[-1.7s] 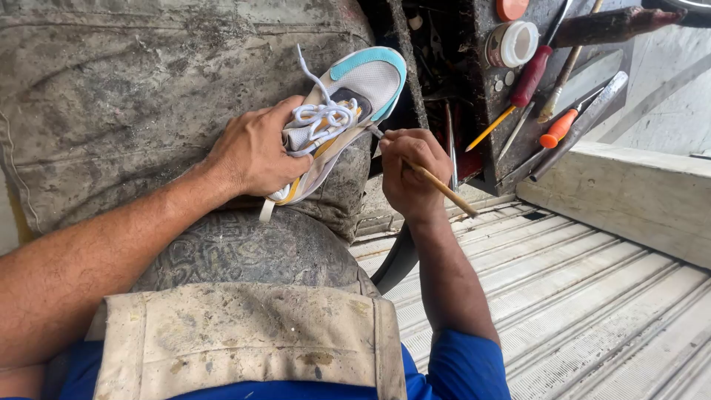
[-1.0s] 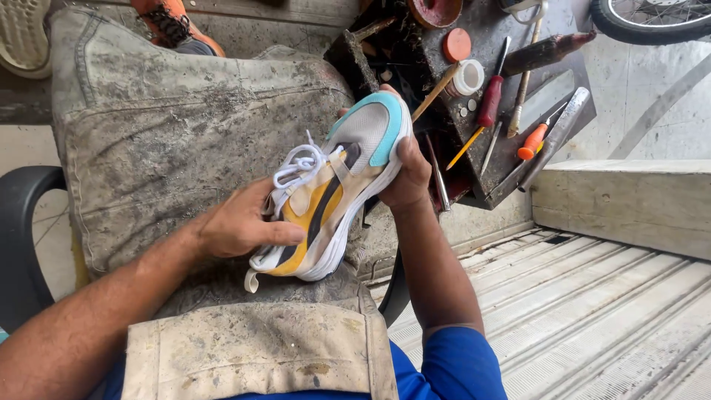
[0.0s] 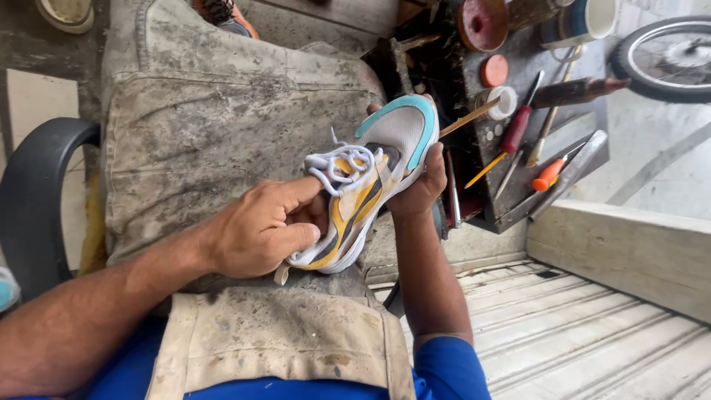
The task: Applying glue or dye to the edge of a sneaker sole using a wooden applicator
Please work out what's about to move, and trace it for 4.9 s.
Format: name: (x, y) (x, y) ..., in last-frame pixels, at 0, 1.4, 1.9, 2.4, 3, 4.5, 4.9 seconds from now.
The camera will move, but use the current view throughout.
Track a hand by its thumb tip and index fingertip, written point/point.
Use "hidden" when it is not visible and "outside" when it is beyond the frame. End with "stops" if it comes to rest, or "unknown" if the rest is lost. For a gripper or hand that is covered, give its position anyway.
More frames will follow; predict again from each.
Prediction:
white, yellow and turquoise sneaker: (364, 187) (344, 178) (345, 176) (340, 167) (343, 160) (351, 162) (346, 159)
thin wooden applicator brush: (458, 123) (425, 107) (426, 109) (402, 120) (397, 123) (398, 172) (381, 179)
left hand: (316, 231)/(320, 230) (331, 256)/(368, 183) (329, 189)/(367, 146) (321, 140)/(360, 134) (333, 127)/(374, 119) (334, 182)/(353, 176) (328, 196)/(352, 174)
right hand: (441, 148)/(428, 97) (397, 132)/(407, 90) (396, 127)/(408, 97) (375, 138)/(398, 108) (369, 146)/(397, 111) (352, 205)/(398, 162) (338, 220)/(379, 166)

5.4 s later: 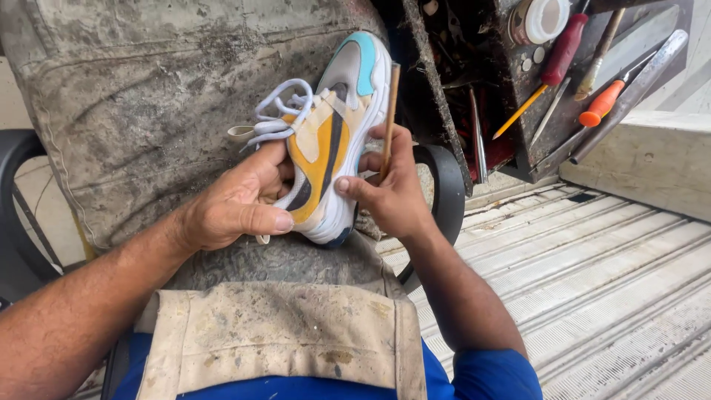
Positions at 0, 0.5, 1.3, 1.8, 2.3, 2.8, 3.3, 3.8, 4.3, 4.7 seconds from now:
white, yellow and turquoise sneaker: (331, 142) (334, 139) (331, 136) (327, 137) (326, 138) (324, 138) (348, 139) (323, 147) (317, 127) (327, 111)
thin wooden applicator brush: (390, 122) (399, 88) (402, 53) (414, 35) (399, 67) (390, 94) (465, 199) (429, 36) (433, 28) (511, 65)
left hand: (289, 225)/(330, 143) (295, 177)/(338, 126) (338, 144)/(357, 108) (343, 126)/(348, 97) (358, 133)/(357, 111) (321, 195)/(324, 159) (350, 167)/(335, 109) (343, 163)/(330, 16) (353, 99)/(353, 28) (353, 59)/outside
right hand: (341, 181)/(372, 133) (360, 131)/(382, 124) (373, 105)/(391, 77) (364, 92)/(387, 76) (360, 116)/(389, 81) (345, 139)/(390, 81) (357, 238)/(426, 145) (387, 116)/(342, 77) (396, 64)/(382, 79) (511, 46)/(443, 51)

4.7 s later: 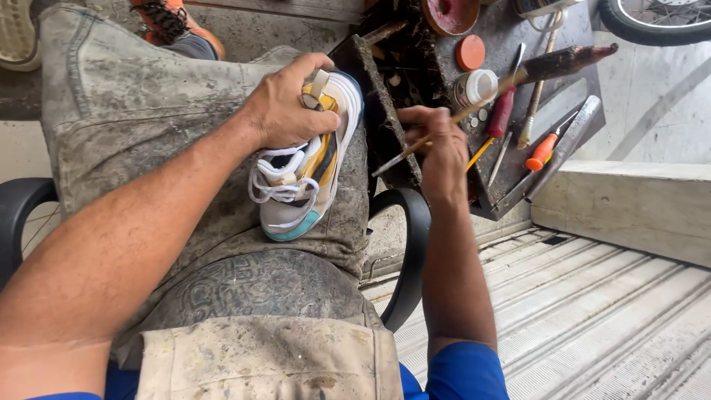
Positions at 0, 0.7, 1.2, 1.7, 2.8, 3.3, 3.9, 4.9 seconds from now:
white, yellow and turquoise sneaker: (311, 159) (337, 164) (335, 161) (331, 165) (325, 176) stops
thin wooden applicator brush: (450, 122) (545, 101) (550, 110) (482, 146) (424, 163) (432, 137) (427, 152) (412, 179)
left hand: (330, 119)/(331, 75) (363, 133)/(356, 84) (354, 133)/(352, 83) (354, 130)/(349, 78) (364, 138)/(336, 90) stops
right hand: (446, 109)/(400, 114) (514, 94)/(514, 86) (526, 107)/(537, 100) (452, 136)/(450, 132) (378, 131)/(380, 138) (383, 136)/(388, 139) (386, 138)/(388, 140) (385, 147)/(375, 156)

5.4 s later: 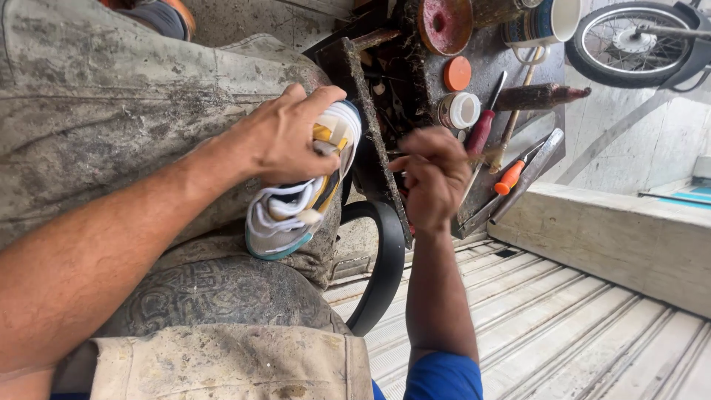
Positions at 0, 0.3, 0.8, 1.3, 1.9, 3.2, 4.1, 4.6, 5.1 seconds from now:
white, yellow and turquoise sneaker: (306, 183) (311, 185) (307, 190) (306, 197) (307, 194) (301, 186) (300, 186) (306, 188) (303, 198)
thin wooden applicator brush: (428, 161) (401, 117) (399, 133) (399, 141) (393, 157) (389, 237) (430, 186) (403, 123) (396, 127)
left hand: (331, 162)/(341, 102) (324, 175)/(348, 100) (330, 175)/(342, 110) (323, 177)/(334, 116) (320, 202)/(345, 111) (329, 163)/(331, 90) (323, 163)/(330, 89) (318, 170)/(337, 101) (320, 177)/(335, 116)
right hand: (416, 159)/(407, 150) (354, 163)/(356, 104) (336, 182)/(351, 118) (334, 182)/(346, 125) (333, 185)/(355, 119) (362, 184)/(350, 194) (370, 189)/(366, 194) (350, 163)/(351, 117) (335, 178)/(351, 131)

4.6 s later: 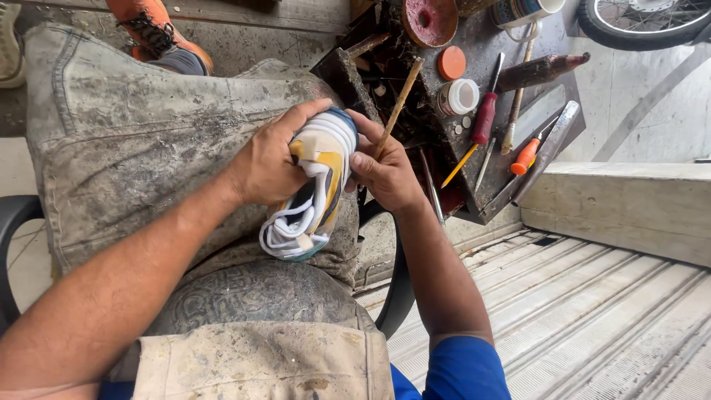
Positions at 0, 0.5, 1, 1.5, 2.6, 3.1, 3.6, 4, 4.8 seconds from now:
white, yellow and turquoise sneaker: (313, 184) (310, 192) (308, 175) (299, 166) (321, 133) (308, 136) (310, 140) stops
thin wooden applicator brush: (396, 113) (388, 117) (365, 135) (346, 132) (548, 170) (503, 175) (559, 140) (526, 99) (514, 125)
left hand: (320, 165)/(328, 101) (322, 171)/(327, 113) (282, 166)/(289, 103) (328, 227)/(263, 139) (341, 159)/(309, 72) (333, 147)/(307, 121) (325, 139)/(304, 120) (323, 144)/(299, 122) (317, 115)/(311, 119)
right hand: (351, 157)/(348, 116) (338, 171)/(347, 127) (338, 173)/(330, 138) (328, 167)/(330, 145) (515, 142)/(486, 145) (461, 144)/(445, 151) (511, 123)/(519, 118) (491, 93)/(493, 92) (502, 112)/(504, 118)

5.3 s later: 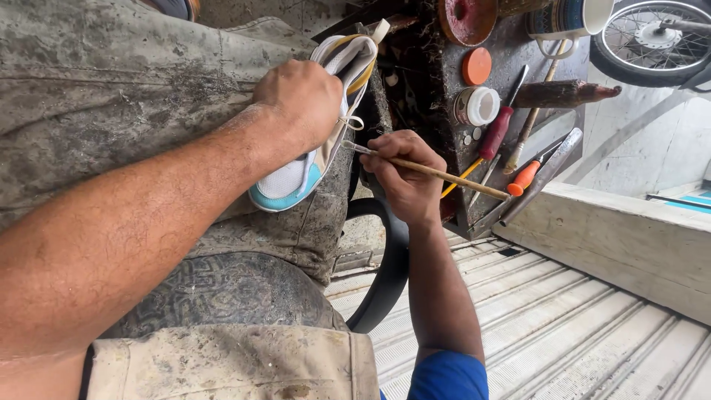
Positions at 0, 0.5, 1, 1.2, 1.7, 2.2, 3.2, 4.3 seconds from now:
thin wooden applicator brush: (427, 170) (408, 170) (408, 181) (409, 178) (397, 186) (393, 192) (391, 192) (563, 149)
left hand: (313, 97)/(316, 101) (318, 105)/(319, 100) (326, 117)/(318, 95) (314, 103)/(317, 95) (312, 104)/(315, 94) (308, 104)/(314, 95) (314, 101)/(317, 94) (331, 152)/(292, 119)
right hand: (370, 157)/(380, 159) (362, 141)/(365, 150) (355, 161)/(357, 168) (355, 157)/(363, 167) (361, 151)/(356, 155) (360, 153)/(355, 160) (362, 152)/(356, 161) (524, 125)/(528, 126)

